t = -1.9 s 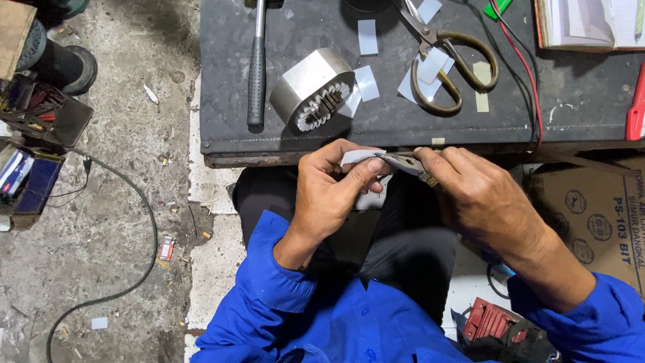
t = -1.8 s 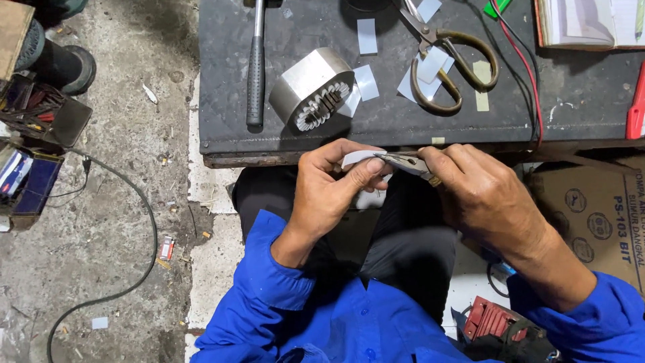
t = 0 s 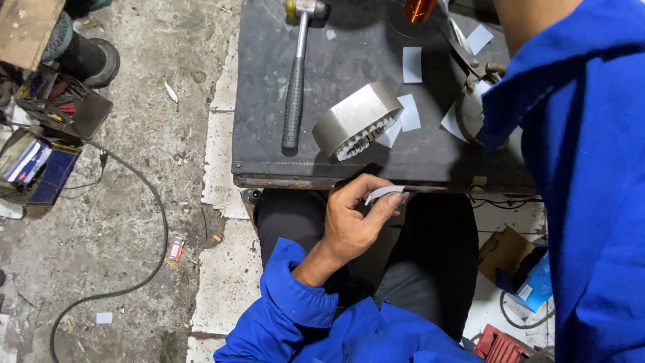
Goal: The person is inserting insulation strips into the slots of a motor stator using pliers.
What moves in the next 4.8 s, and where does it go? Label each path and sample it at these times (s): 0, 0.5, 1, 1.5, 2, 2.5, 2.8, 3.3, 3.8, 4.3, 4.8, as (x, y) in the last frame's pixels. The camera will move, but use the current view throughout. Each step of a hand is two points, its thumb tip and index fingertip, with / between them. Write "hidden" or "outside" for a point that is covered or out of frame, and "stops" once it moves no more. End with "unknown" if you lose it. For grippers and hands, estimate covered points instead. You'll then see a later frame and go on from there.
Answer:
yellow and black long-nose pliers: hidden hidden (532, 44) (452, 201) (443, 208) (443, 211) (440, 212) (422, 209) (487, 210) (478, 213) (486, 210)
white insulation strip: (384, 192) (385, 189) (368, 182) (390, 196) (395, 200) (397, 200) (400, 196) (395, 191) (405, 194) (417, 206) (427, 213)
left hand: (400, 195)/(399, 193) (402, 193)/(400, 192) (386, 186)/(391, 188) (407, 205)/(406, 201) (410, 209)/(408, 209) (414, 210)/(408, 216) (413, 206)/(410, 209) (411, 190)/(414, 199) (418, 204)/(408, 213) (415, 211)/(417, 206) (427, 221)/(430, 214)

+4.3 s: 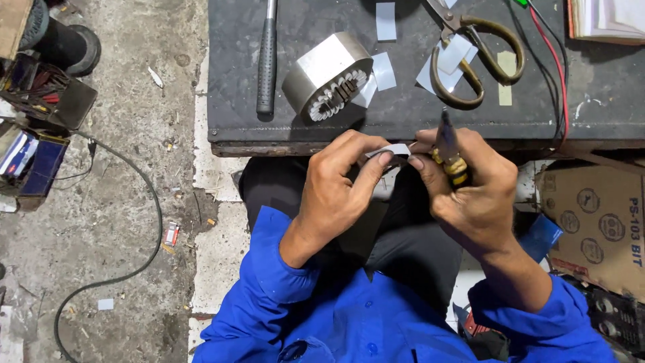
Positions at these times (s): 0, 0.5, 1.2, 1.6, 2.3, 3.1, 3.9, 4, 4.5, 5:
yellow and black long-nose pliers: (450, 153) (458, 151) (448, 157) (436, 163) (423, 161) (422, 174) (415, 177) (415, 176) (405, 168) (395, 167)
white insulation strip: (389, 150) (401, 158) (365, 140) (355, 136) (363, 139) (371, 153) (372, 151) (373, 148) (369, 129) (366, 127)
left hand: (387, 155)/(390, 151) (399, 163)/(402, 157) (378, 150)/(381, 147) (368, 144)/(377, 145) (377, 145)/(384, 151) (385, 161)/(384, 161) (385, 161)/(379, 164) (386, 158)/(381, 163) (372, 136)/(379, 150) (377, 133)/(391, 133)
right hand: (415, 158)/(424, 137) (417, 158)/(429, 140) (433, 166)/(429, 141) (434, 176)/(431, 145) (431, 170)/(430, 142) (436, 182)/(427, 172) (430, 187)/(418, 171) (431, 188)/(419, 170) (415, 185)/(408, 170) (387, 180)/(391, 173)

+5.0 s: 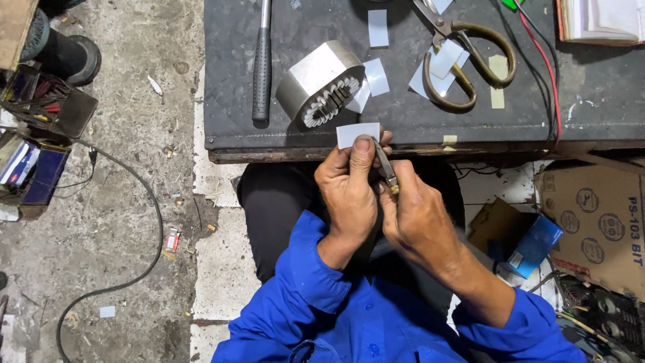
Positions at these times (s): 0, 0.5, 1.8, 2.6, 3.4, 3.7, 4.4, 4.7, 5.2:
yellow and black long-nose pliers: (388, 171) (452, 124) (470, 74) stops
white insulation strip: (358, 133) (342, 135) (371, 155) hidden (386, 148) (386, 146) (378, 165) (379, 169) (383, 186)
left hand: (369, 139)/(383, 139) (347, 140)/(363, 140) (377, 167)/(374, 160) (379, 173)/(389, 171) (378, 161)/(374, 159) (386, 167)/(381, 161) (381, 179)/(370, 173) (379, 183)/(369, 179) (386, 197)/(370, 189)
right hand: (381, 184)/(385, 177) (429, 145)/(451, 130) (388, 159)/(386, 157) (409, 172)/(407, 174) (378, 164)/(389, 154) (383, 159)/(389, 150) (376, 187)/(377, 170) (381, 191)/(378, 176) (387, 195)/(389, 191)

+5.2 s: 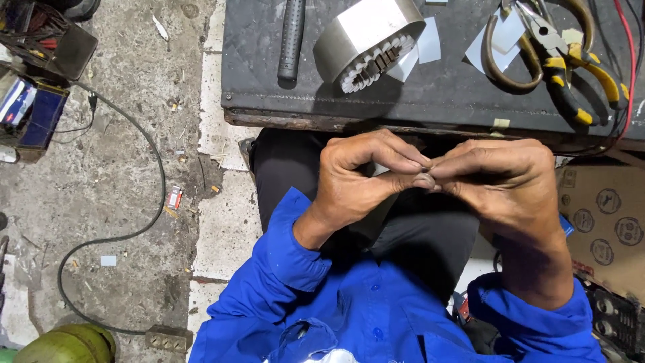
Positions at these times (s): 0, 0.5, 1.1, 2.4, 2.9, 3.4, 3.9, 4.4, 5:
white insulation strip: (426, 171) (426, 156) (410, 154) (391, 74) (389, 74) (388, 75) (386, 76) (386, 80) (389, 74)
steel motor stator: (369, 43) (369, 43) (369, 43) (368, 39) (363, 30) (364, 30) (365, 34) stops
left hand: (430, 184)/(413, 174) (421, 167)/(404, 164) (401, 157)/(378, 153) (358, 42)/(354, 36) (347, 20)/(340, 43) (349, 23)/(344, 40) (353, 37)/(347, 44) (362, 40)/(348, 50) (360, 40)/(350, 41)
right hand: (428, 182)/(431, 177) (422, 168)/(432, 144) (395, 179)/(409, 137) (388, 80)/(390, 80) (388, 74)/(389, 73) (386, 68)/(387, 74) (379, 77)/(390, 85) (384, 90)/(389, 98) (387, 74)/(402, 86)

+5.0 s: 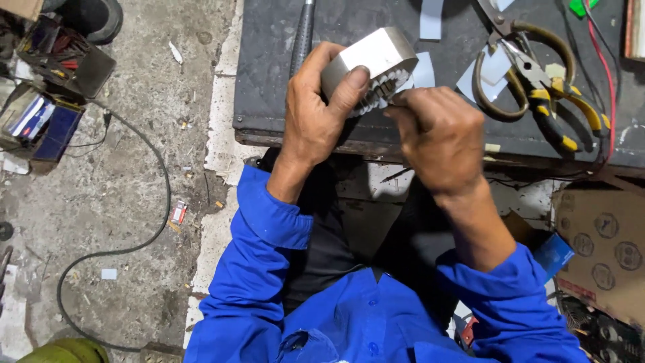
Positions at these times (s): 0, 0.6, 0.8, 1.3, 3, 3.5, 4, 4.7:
white insulation strip: (431, 18) (431, 18) (431, 18) (431, 18) hidden (428, 142) (440, 178) (434, 176)
left hand: (365, 73)/(356, 72) (362, 77)/(355, 70) (362, 79)/(356, 69) (366, 79)/(350, 80) (349, 91)/(348, 46) (409, 182)/(393, 143) (422, 176)/(422, 171) (417, 168)/(419, 166)
right hand: (389, 100)/(403, 112) (409, 101)/(411, 99) (402, 102)/(403, 102) (389, 110)/(392, 108) unknown

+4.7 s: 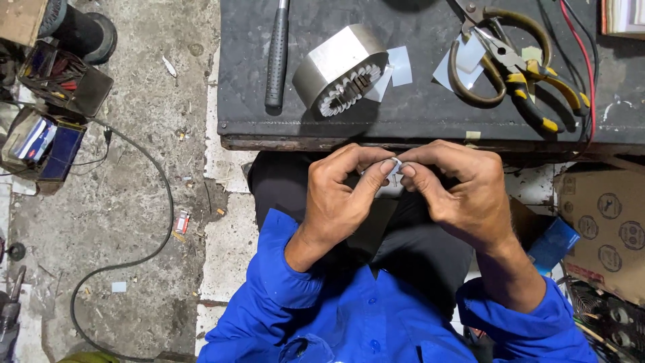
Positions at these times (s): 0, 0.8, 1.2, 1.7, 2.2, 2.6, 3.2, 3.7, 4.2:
white insulation strip: (395, 166) (389, 168) (397, 164) (399, 168) (403, 174) (402, 181) (406, 195) (398, 157) (403, 153)
left hand: (389, 161)/(392, 159) (384, 152)/(391, 150) (398, 163)/(398, 158) (396, 162)/(398, 159) (398, 168)/(400, 167) (395, 174)/(401, 174) (402, 173)/(400, 168) (410, 155)/(403, 123) (395, 148)/(392, 128)
right hand: (403, 164)/(398, 165) (402, 166)/(395, 162) (405, 160)/(400, 163) (403, 173)/(405, 166) (403, 179)/(402, 176) (406, 183)/(405, 184) (406, 179)/(403, 178) (404, 165)/(402, 163) (411, 152)/(414, 143)

